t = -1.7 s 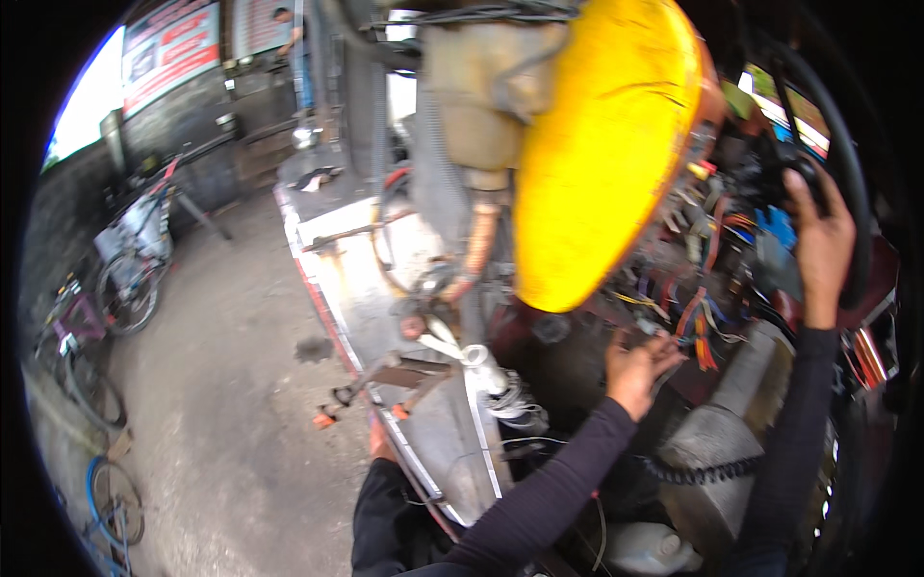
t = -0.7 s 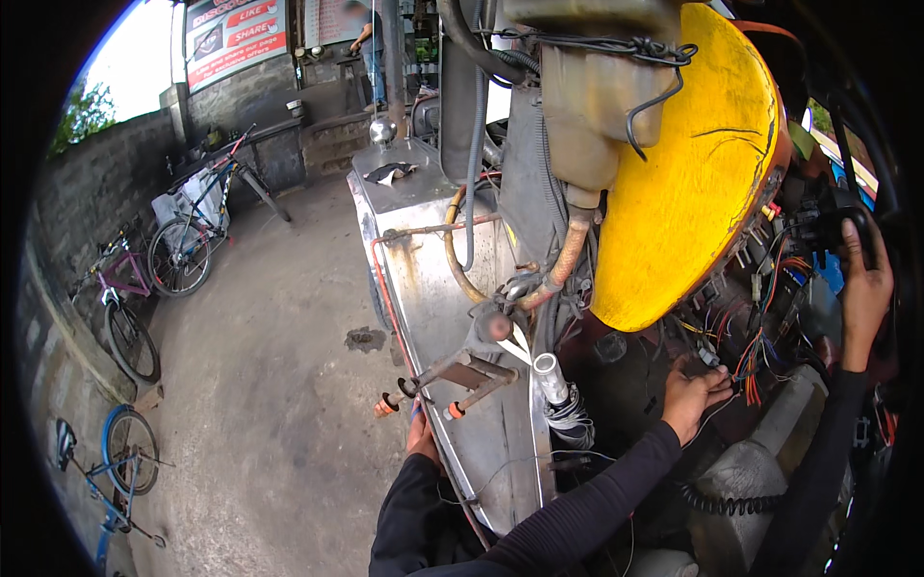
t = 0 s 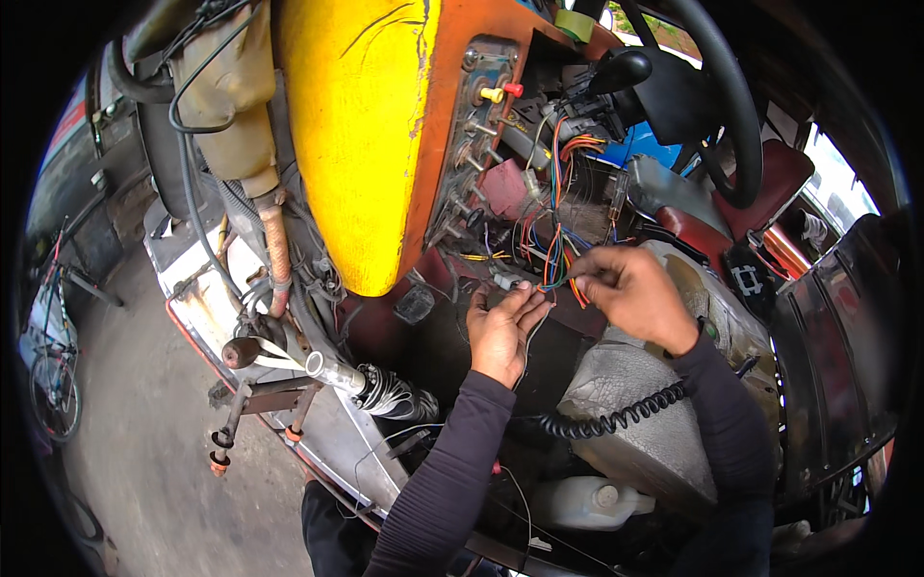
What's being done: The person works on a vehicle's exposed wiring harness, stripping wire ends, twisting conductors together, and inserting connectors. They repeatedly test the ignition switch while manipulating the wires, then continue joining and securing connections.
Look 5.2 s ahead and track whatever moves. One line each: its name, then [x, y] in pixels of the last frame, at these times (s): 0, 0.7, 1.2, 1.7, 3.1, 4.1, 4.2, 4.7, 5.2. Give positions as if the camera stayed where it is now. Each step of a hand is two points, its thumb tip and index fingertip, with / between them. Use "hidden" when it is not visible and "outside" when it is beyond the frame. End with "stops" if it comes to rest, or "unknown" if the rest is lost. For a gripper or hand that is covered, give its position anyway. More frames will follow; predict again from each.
multicolored wiring harness: [557, 248] [553, 245] [549, 237] [550, 230] [547, 238] stops
thin gray wire: [527, 351] [525, 351] [526, 354] [527, 354] [508, 375] [493, 365] [495, 365] [505, 376] [501, 375]
left hand: [523, 286]/[510, 282] [520, 284]/[506, 281] [525, 282]/[501, 278] [530, 290]/[500, 277] [474, 297]/[456, 273] [506, 261]/[511, 252] [510, 262]/[514, 255] [525, 269]/[526, 264] [540, 273]/[537, 269]
right hand: [582, 282]/[577, 269] [570, 287]/[554, 266] [556, 293]/[540, 272] [556, 275]/[541, 257] [537, 290]/[538, 279] [555, 275]/[541, 269] [559, 272]/[544, 268] [563, 276]/[548, 272] [550, 248]/[556, 251]

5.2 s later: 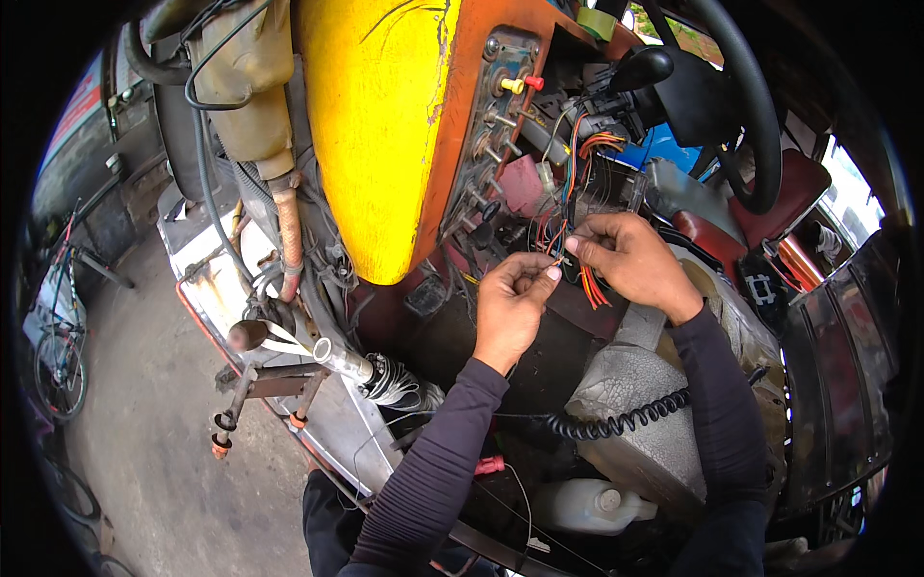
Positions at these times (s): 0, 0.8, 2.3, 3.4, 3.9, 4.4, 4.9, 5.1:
multicolored wiring harness: [562, 231] [553, 228] [551, 226] [544, 241] [548, 242] [554, 237] [561, 235] [552, 234]
thin gray wire: [513, 371] hidden hidden [476, 379] [472, 376] [469, 398] [467, 421] [466, 421]
left hand: [557, 270]/[554, 266] [541, 265]/[539, 262] [541, 279]/[544, 271] [515, 277]/[515, 271] [492, 281]/[498, 276] [528, 294]/[528, 291] [498, 302]/[489, 301] [504, 299]/[499, 310]
right hand: [569, 245]/[574, 249] [561, 267]/[558, 266] [556, 278]/[558, 292] [564, 295]/[571, 289] [591, 316]/[572, 294] [550, 317]/[536, 284] [563, 294]/[565, 287] [547, 298]/[545, 289]

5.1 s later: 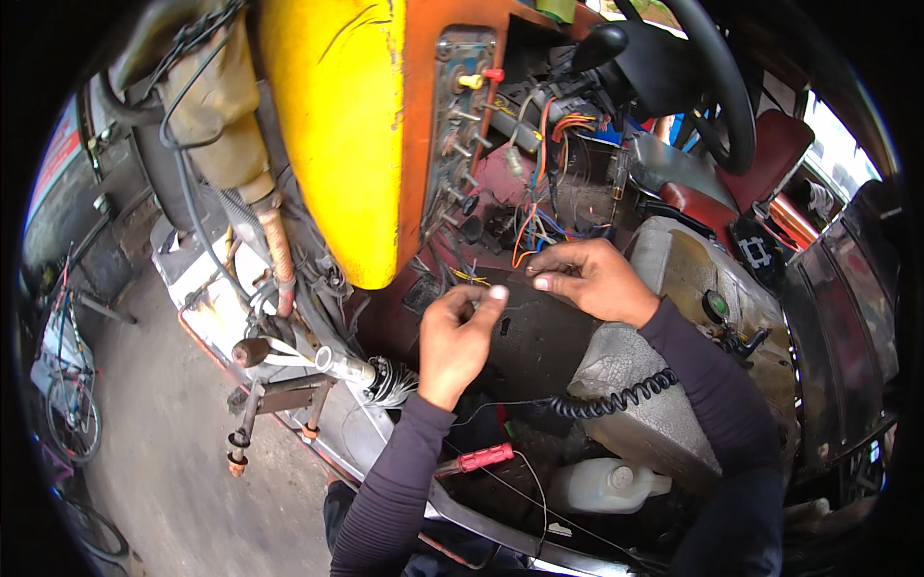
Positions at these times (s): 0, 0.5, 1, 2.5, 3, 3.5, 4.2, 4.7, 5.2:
multicolored wiring harness: [534, 221] [542, 226] [550, 225] [557, 228] stops
thin gray wire: [471, 414] [521, 377] [511, 369] hidden hidden [493, 392] [437, 343] [521, 393] [514, 388]
left hand: [494, 290]/[491, 301] [518, 268]/[535, 285] [540, 279]/[547, 275] [544, 295]/[554, 305] [545, 299]/[541, 295] [524, 293]/[532, 311] [544, 308]/[538, 301] [547, 294]/[551, 306] [546, 292]/[555, 304]
right hand: [536, 284]/[534, 275] [566, 300]/[535, 278] [599, 302]/[560, 260] [567, 304]/[555, 290] [564, 299]/[561, 287] stops

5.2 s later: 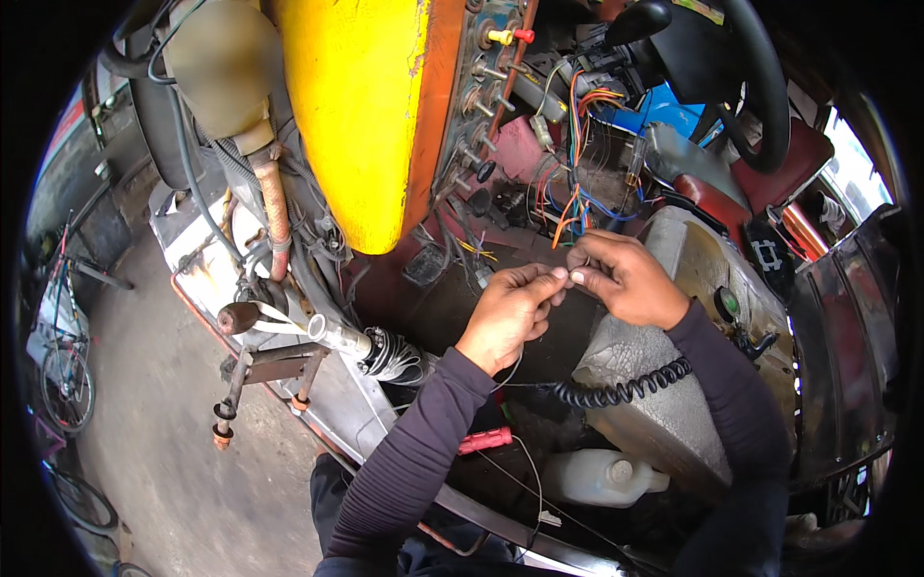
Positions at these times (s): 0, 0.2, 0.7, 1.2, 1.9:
thin gray wire: [515, 369] [504, 371] [481, 374] [407, 392] [536, 322]
left hand: [556, 271]/[564, 284] [561, 279]/[554, 276] [464, 283]/[488, 293] [538, 277]/[540, 262] [571, 282]/[577, 272]

